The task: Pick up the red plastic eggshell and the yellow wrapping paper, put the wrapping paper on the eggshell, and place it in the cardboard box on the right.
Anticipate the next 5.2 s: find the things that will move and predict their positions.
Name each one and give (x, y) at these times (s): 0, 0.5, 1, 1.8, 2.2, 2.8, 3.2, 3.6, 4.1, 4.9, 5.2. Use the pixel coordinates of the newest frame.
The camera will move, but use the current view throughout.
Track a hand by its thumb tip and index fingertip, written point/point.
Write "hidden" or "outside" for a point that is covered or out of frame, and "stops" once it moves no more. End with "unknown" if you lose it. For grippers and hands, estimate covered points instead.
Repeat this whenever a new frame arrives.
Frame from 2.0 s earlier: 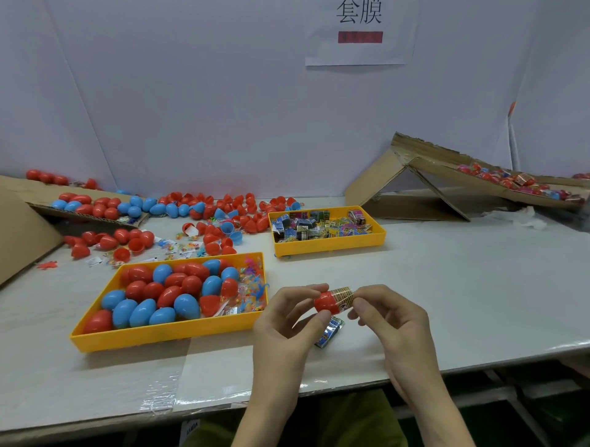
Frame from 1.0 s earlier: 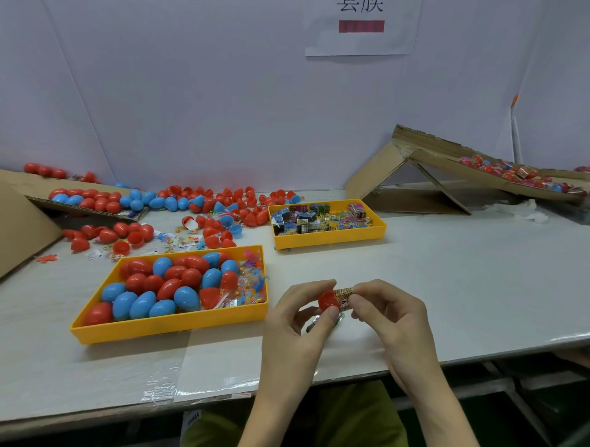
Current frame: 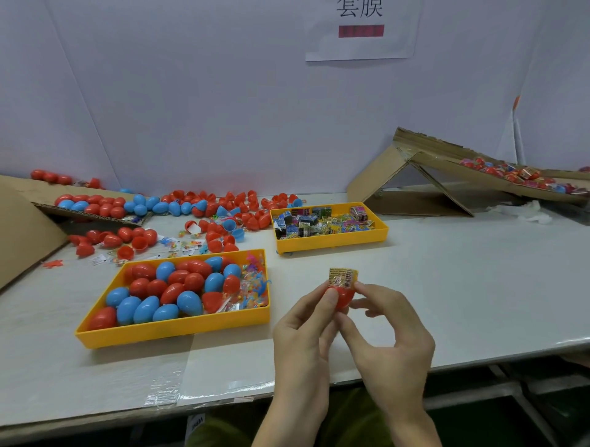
red plastic egg: (342, 294) (343, 297) (342, 293) (339, 299) (341, 300) (339, 298) (335, 298) (339, 298) (331, 302) (335, 307) (339, 305)
yellow wrapper sleeve: (343, 278) (341, 285) (338, 287) (335, 289) (339, 292) (338, 294) (334, 295) (338, 297) (325, 293) (332, 298) (337, 297)
left hand: (334, 291)/(338, 278) (336, 298)/(342, 288) (339, 294)/(335, 281) (326, 295)/(341, 287) (335, 297)/(348, 292) (335, 297)/(351, 290) (327, 298)/(335, 280) (336, 305)/(344, 286) (323, 298)/(341, 284) (337, 293)/(341, 290) (351, 309)/(347, 286)
right hand: (336, 310)/(353, 283) (341, 312)/(355, 289) (339, 314)/(351, 289) (334, 315)/(347, 287) (340, 318)/(348, 291) (340, 319)/(349, 289) (334, 319)/(344, 286) (339, 319)/(349, 288) (332, 321)/(337, 291) (348, 308)/(345, 305) (352, 308)/(351, 310)

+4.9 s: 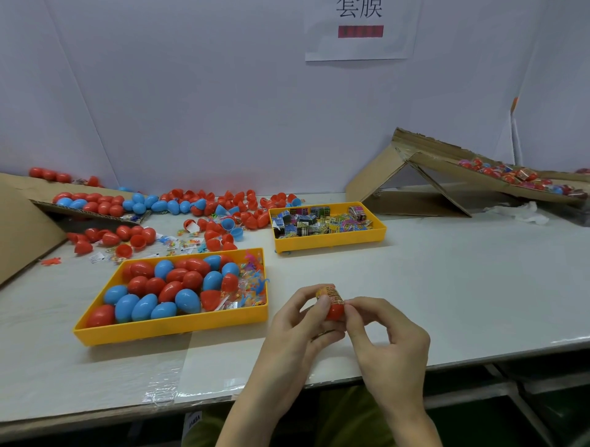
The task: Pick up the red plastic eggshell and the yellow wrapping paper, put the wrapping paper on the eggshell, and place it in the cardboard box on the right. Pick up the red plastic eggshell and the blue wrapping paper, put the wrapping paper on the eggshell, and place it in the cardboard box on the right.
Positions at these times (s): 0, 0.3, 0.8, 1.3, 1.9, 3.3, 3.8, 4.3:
red plastic egg: (333, 305) (336, 302) (337, 305) (339, 302) (344, 306) (464, 148) hidden hidden
yellow wrapper sleeve: (329, 296) (335, 295) (336, 299) (338, 302) (346, 304) (465, 148) hidden hidden
left hand: (335, 291)/(338, 288) (348, 307)/(345, 284) (349, 311)/(338, 289) (345, 311)/(345, 282) (345, 309)/(354, 294) (318, 326)/(329, 297) (320, 329)/(323, 297) (321, 328)/(321, 301)
right hand: (345, 306)/(342, 303) (349, 306)/(348, 308) (349, 307)/(349, 311) (349, 297)/(345, 288) (356, 297)/(356, 307) (352, 234)/(347, 237) (321, 308)/(324, 286) (333, 293)/(333, 278)

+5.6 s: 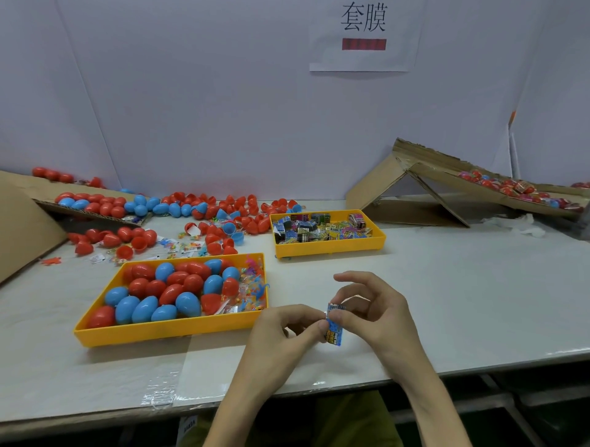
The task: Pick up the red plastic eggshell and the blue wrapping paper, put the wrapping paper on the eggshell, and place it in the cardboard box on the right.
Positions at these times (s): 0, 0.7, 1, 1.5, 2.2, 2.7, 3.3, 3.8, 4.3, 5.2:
red plastic egg: (193, 284) (193, 284) (193, 284) (193, 284) (193, 284) (193, 284) (193, 284) (191, 283) (244, 251) (314, 293)
blue wrapper sleeve: (335, 324) (323, 314) (325, 317) (318, 323) (328, 327) (327, 326) (331, 324) (331, 320) (334, 316) (344, 303)
left hand: (326, 317)/(335, 321) (319, 309)/(320, 317) (321, 318)/(319, 324) (310, 315)/(310, 305) (315, 315)/(330, 308) (315, 321)/(327, 308) (312, 314)/(318, 297) (195, 285)/(195, 268) (232, 249)/(243, 233) (305, 290)/(310, 277)
right hand: (327, 311)/(333, 276) (325, 309)/(329, 287) (327, 315)/(328, 292) (324, 326)/(324, 310) (326, 313)/(323, 291) (327, 320)/(326, 303) (332, 314)/(329, 296) (333, 312)/(330, 282) (337, 307)/(334, 279) (353, 297)/(350, 273)

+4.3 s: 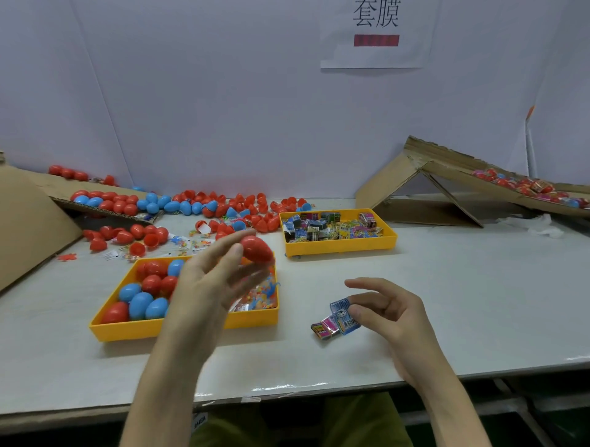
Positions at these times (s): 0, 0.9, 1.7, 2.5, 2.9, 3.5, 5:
red plastic egg: (256, 249) (326, 292) (332, 313) (342, 302) (339, 302) (338, 305) (335, 301)
blue wrapper sleeve: (346, 315) (356, 303) (347, 304) (359, 300) (357, 301) (355, 303) (335, 290)
left hand: (244, 247)/(255, 231) (317, 289)/(322, 276) (322, 283)/(340, 304) (341, 300)/(344, 288) (336, 302)/(340, 288) (342, 303)/(341, 289) (334, 296)/(328, 297)
right hand: (349, 307)/(346, 279) (365, 297)/(362, 272) (350, 310)/(352, 283) (366, 296)/(365, 281) (366, 303)/(367, 288) (365, 303)/(365, 290) (334, 315)/(339, 299)

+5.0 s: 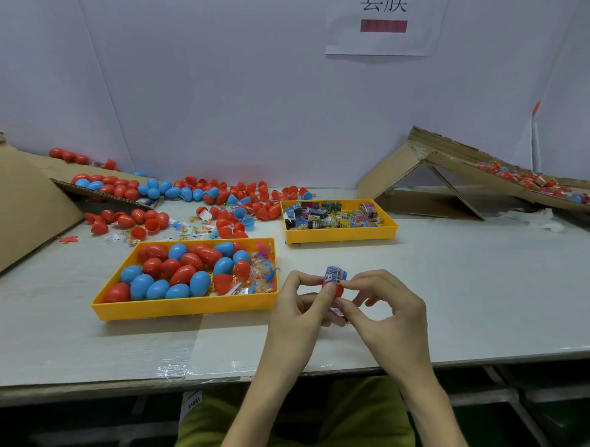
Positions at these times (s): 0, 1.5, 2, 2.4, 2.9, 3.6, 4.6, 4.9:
red plastic egg: (334, 286) (333, 284) (336, 283) (337, 291) (343, 293) (345, 296) (347, 300) (345, 301)
blue wrapper sleeve: (335, 276) (329, 277) (332, 279) (337, 291) (345, 292) (345, 297) (348, 300) (346, 302)
left hand: (333, 282)/(327, 282) (340, 279)/(345, 283) (338, 286)/(334, 271) (345, 302)/(337, 279) (342, 297)/(343, 275) (343, 309)/(337, 278) (347, 313)/(345, 286) (345, 314)/(345, 290)
right hand: (333, 300)/(338, 284) (337, 304)/(342, 272) (340, 300)/(340, 271) (342, 292)/(339, 278) (354, 279)/(348, 272) (356, 288)/(348, 281) (361, 283)/(348, 281) (355, 288)/(345, 284)

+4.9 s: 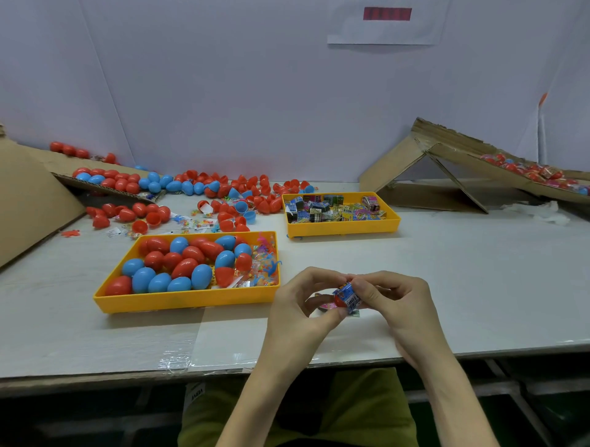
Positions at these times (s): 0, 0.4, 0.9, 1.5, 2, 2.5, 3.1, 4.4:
red plastic egg: (348, 294) (344, 280) (347, 281) (348, 282) (348, 284) (345, 284) stops
blue wrapper sleeve: (348, 295) (344, 281) (347, 281) (346, 282) (351, 282) (348, 283) (348, 284) (342, 283)
left hand: (348, 307)/(348, 282) (341, 286)/(342, 268) (338, 279)/(347, 263) (337, 276)/(351, 265) (348, 289)/(346, 273) (341, 282)/(343, 273) (337, 278)/(342, 278) (329, 270)/(340, 272)
right hand: (357, 280)/(348, 277) (366, 267)/(351, 259) (358, 285)/(355, 265) (359, 282)/(356, 265) (358, 276)/(355, 266) (360, 281)/(354, 268) (353, 286)/(353, 269) (349, 288)/(347, 265)

